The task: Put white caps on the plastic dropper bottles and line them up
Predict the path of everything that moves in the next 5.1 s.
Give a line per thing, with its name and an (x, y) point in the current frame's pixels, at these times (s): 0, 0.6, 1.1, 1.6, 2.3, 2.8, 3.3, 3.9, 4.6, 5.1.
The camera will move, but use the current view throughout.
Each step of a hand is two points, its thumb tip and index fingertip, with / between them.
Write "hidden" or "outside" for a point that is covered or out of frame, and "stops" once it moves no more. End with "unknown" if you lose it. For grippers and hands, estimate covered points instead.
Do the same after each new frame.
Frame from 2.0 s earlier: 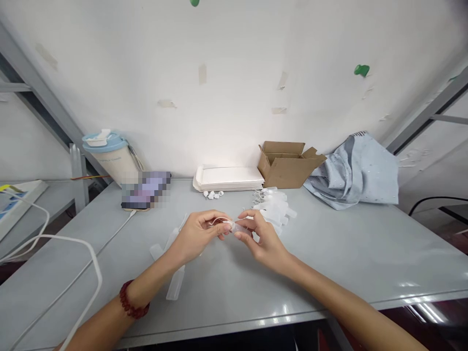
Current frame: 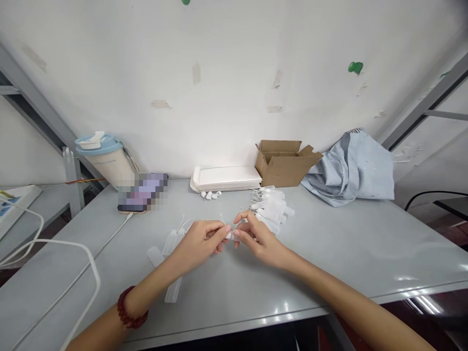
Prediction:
translucent plastic dropper bottle: (237, 232) (237, 232) (237, 231) (237, 225) (238, 227) (239, 224) (238, 230) (241, 231) (252, 229) (249, 230)
small white cap: (229, 235) (230, 232) (231, 233) (224, 226) (227, 228) (229, 225) (231, 230) (233, 232) (246, 218) (245, 218)
left hand: (232, 227)/(226, 246) (231, 228)/(226, 247) (234, 231)/(232, 246) (228, 220)/(225, 242) (229, 224)/(230, 237) (229, 224)/(223, 247) (228, 235)/(230, 241) (230, 238)/(229, 243) (200, 205)/(207, 204) (199, 205)/(214, 200)
right hand: (236, 230)/(235, 226) (236, 228)/(235, 225) (236, 226)/(235, 225) (239, 229)/(235, 222) (240, 227)/(232, 225) (243, 226)/(234, 220) (241, 223)/(240, 234) (241, 222)/(255, 236) (262, 208)/(258, 209) (259, 212)/(255, 213)

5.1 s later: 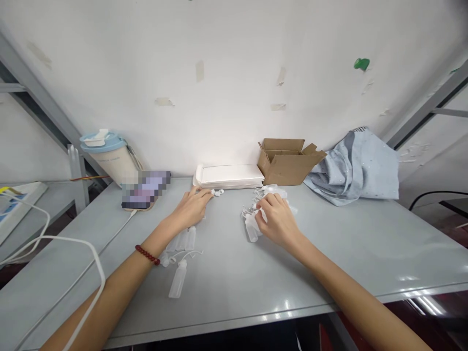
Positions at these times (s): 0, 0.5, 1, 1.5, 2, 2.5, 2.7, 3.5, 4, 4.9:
translucent plastic dropper bottle: (178, 281) (178, 281) (178, 281) (193, 270) (219, 242) (237, 223) (238, 217) (237, 219) stops
small white cap: hidden hidden (213, 197) (217, 195) (220, 208) (215, 209) (212, 210) (208, 218) (206, 223) (200, 223)
left hand: (202, 203)/(216, 198) (203, 207)/(218, 203) (207, 211)/(222, 206) (217, 201)/(222, 198) (221, 206)/(220, 207) (216, 206)/(217, 206) (214, 204)/(216, 208) (224, 232)/(224, 239) (222, 216)/(224, 218) (220, 215)/(224, 216)
right hand: (262, 211)/(258, 212) (219, 273)/(210, 264) (173, 311)/(178, 266) (179, 303)/(190, 279) (212, 262)/(213, 251) (228, 227)/(225, 219) (232, 221)/(229, 213) (234, 223)/(233, 211) (232, 227)/(227, 210) (234, 219)/(228, 213)

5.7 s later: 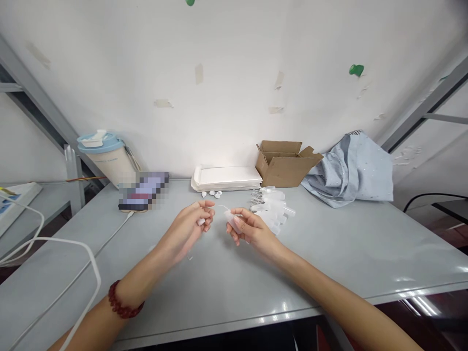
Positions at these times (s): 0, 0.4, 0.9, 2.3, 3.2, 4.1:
translucent plastic dropper bottle: (233, 221) (230, 222) (231, 225) (231, 233) (233, 232) (232, 228)
small white cap: (201, 221) (202, 221) (221, 224) (223, 224) stops
left hand: (212, 213)/(215, 205) (224, 214)/(227, 216) (227, 221)/(228, 223) (229, 218)/(214, 191) (229, 222)/(222, 198) (226, 222)/(226, 221)
right hand: (234, 218)/(229, 216) (231, 220)/(227, 218) (231, 221)/(225, 221) (228, 224)/(225, 232) (231, 223)/(229, 231) (227, 227)/(225, 229)

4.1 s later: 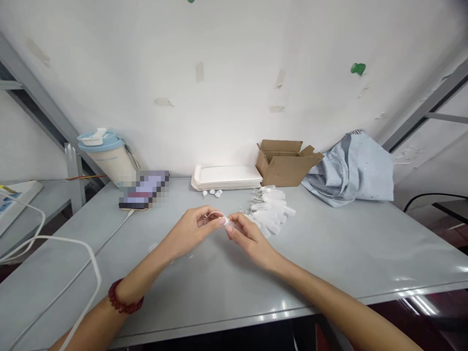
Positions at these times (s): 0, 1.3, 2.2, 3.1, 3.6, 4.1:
translucent plastic dropper bottle: (232, 227) (230, 224) (232, 225) (237, 231) (241, 219) (247, 229)
small white cap: (226, 221) (224, 223) (225, 224) (229, 230) (230, 222) (244, 217)
left hand: (226, 220)/(225, 220) (226, 220)/(217, 237) (226, 222)/(222, 236) (230, 234)/(226, 241) (226, 227)/(229, 223) (216, 220)/(219, 218)
right hand: (227, 226)/(225, 227) (231, 221)/(230, 229) (232, 220)/(232, 232) (233, 223)/(250, 231) (237, 218)/(239, 221) (257, 217)/(255, 214)

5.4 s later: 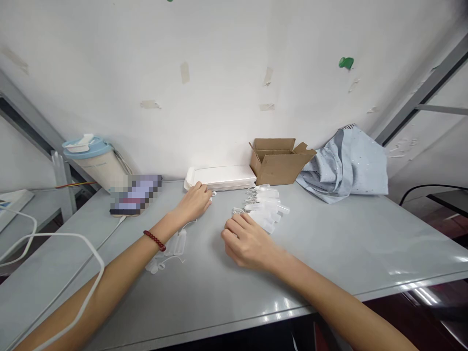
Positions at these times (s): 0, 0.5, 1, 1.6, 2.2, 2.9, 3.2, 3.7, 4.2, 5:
translucent plastic dropper bottle: (151, 265) (151, 265) (151, 265) (139, 264) hidden hidden hidden (222, 218) (223, 214) (216, 222)
small white cap: (212, 195) (192, 214) (184, 205) (179, 197) (179, 198) (182, 200) (192, 208) (199, 212) (191, 226) hidden
left hand: (212, 199)/(211, 201) (196, 215)/(193, 218) (188, 205)/(186, 207) (183, 198)/(181, 198) (184, 198)/(181, 198) (186, 200)/(183, 201) (194, 210)/(192, 209) (203, 212)/(202, 214) (213, 221)/(212, 227) (212, 222)/(208, 237)
right hand: (230, 237)/(230, 242) (215, 253)/(211, 257) (184, 262)/(169, 262) (149, 279)/(158, 283) (150, 276)/(140, 272) (142, 300)/(148, 307) (184, 280)/(186, 290) (228, 222)/(218, 215) (224, 219)/(224, 211) (216, 235)/(214, 231)

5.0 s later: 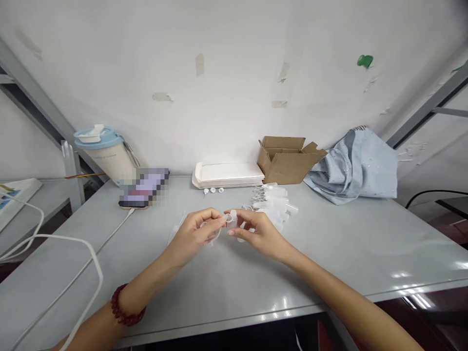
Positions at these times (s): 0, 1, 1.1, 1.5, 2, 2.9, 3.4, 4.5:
translucent plastic dropper bottle: (233, 217) (234, 223) (234, 223) (232, 226) (231, 228) (232, 232) (236, 220) (232, 222)
small white cap: hidden hidden hidden hidden hidden hidden (209, 223) (222, 222)
left hand: (225, 218)/(220, 232) (219, 230)/(205, 238) (218, 230)/(204, 238) (220, 230)/(205, 237) (221, 233)/(209, 237) (226, 235)/(210, 247) (217, 215)/(217, 220) (225, 221)/(225, 223)
right hand: (228, 231)/(225, 227) (247, 223)/(226, 220) (248, 224)/(227, 221) (241, 224)/(222, 226) (241, 227)/(222, 227) (230, 238)/(225, 228) (236, 225)/(229, 214) (241, 226)/(223, 220)

